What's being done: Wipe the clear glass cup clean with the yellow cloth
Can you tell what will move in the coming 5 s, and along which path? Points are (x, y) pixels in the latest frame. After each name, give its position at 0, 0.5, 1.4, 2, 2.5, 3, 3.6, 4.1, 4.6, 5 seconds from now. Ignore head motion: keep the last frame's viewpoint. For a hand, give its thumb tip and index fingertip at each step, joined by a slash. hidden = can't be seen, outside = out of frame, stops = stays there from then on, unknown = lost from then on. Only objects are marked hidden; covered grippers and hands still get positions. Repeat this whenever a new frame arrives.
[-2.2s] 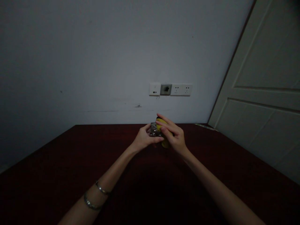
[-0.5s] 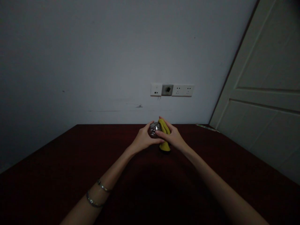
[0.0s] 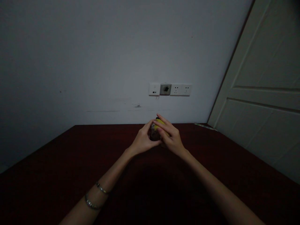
yellow cloth: (160, 126) (155, 129) (164, 139) (160, 130) (164, 137) (163, 134) stops
left hand: (161, 141)/(156, 120) (157, 140)/(154, 119) (160, 143)/(158, 123) (158, 141)/(154, 123) (163, 143)/(156, 125) (163, 142)/(156, 125) (163, 142)/(157, 124) (159, 132)/(157, 129) (158, 141)/(158, 128) (161, 143)/(157, 127)
right hand: (159, 129)/(154, 122) (154, 137)/(148, 127) (158, 124)/(153, 120) (156, 129)/(151, 121) (161, 126)/(156, 120) (162, 124)/(157, 119) (163, 124)/(158, 120) (157, 142)/(155, 120) (155, 141)/(160, 115) (155, 134)/(159, 116)

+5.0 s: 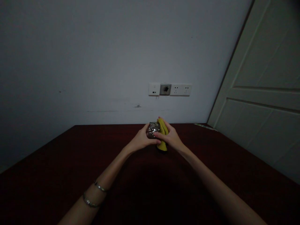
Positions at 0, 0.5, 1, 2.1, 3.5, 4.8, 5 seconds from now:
yellow cloth: (162, 133) (156, 127) (156, 125) (160, 129) (154, 130) (166, 134) (163, 134)
left hand: (160, 143)/(157, 126) (160, 143)/(155, 121) (159, 143)/(156, 124) (163, 144)/(158, 126) (160, 140)/(157, 126) (164, 141)/(160, 130) (161, 136)/(161, 132)
right hand: (154, 133)/(158, 116) (153, 137)/(149, 124) (157, 129)/(151, 121) (161, 125)/(153, 120) (154, 137)/(147, 129) (168, 122)/(159, 119) (159, 139)/(157, 119)

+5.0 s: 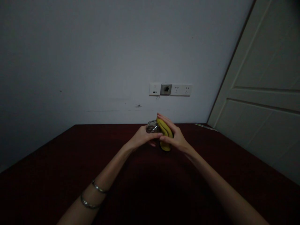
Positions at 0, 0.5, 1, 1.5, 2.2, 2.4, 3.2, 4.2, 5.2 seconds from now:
yellow cloth: (165, 133) (165, 133) (162, 133) (160, 125) (166, 136) (164, 126) (158, 127) (163, 128) (159, 127)
left hand: (163, 135)/(162, 131) (158, 138)/(159, 131) (161, 141)/(156, 125) (163, 143)/(157, 122) (164, 144)/(158, 121) (162, 143)/(157, 122) (164, 140)/(160, 127) (163, 137)/(162, 129) (161, 136)/(156, 126)
right hand: (160, 137)/(158, 117) (156, 140)/(159, 116) (155, 132)/(158, 117) (160, 129)/(154, 122) (162, 122)/(157, 117) (159, 126)/(154, 120) (158, 134)/(151, 127) (162, 130)/(157, 125) (157, 133)/(152, 127)

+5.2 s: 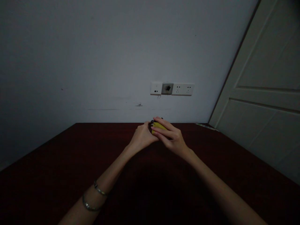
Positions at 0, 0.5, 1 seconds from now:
clear glass cup: (151, 128) (158, 127) (155, 130)
yellow cloth: (158, 128) (166, 134) (163, 133)
left hand: (160, 136)/(156, 126) (164, 134)/(161, 128) (158, 127)/(159, 131)
right hand: (157, 133)/(152, 127) (165, 125)/(161, 115) (154, 138)/(159, 116)

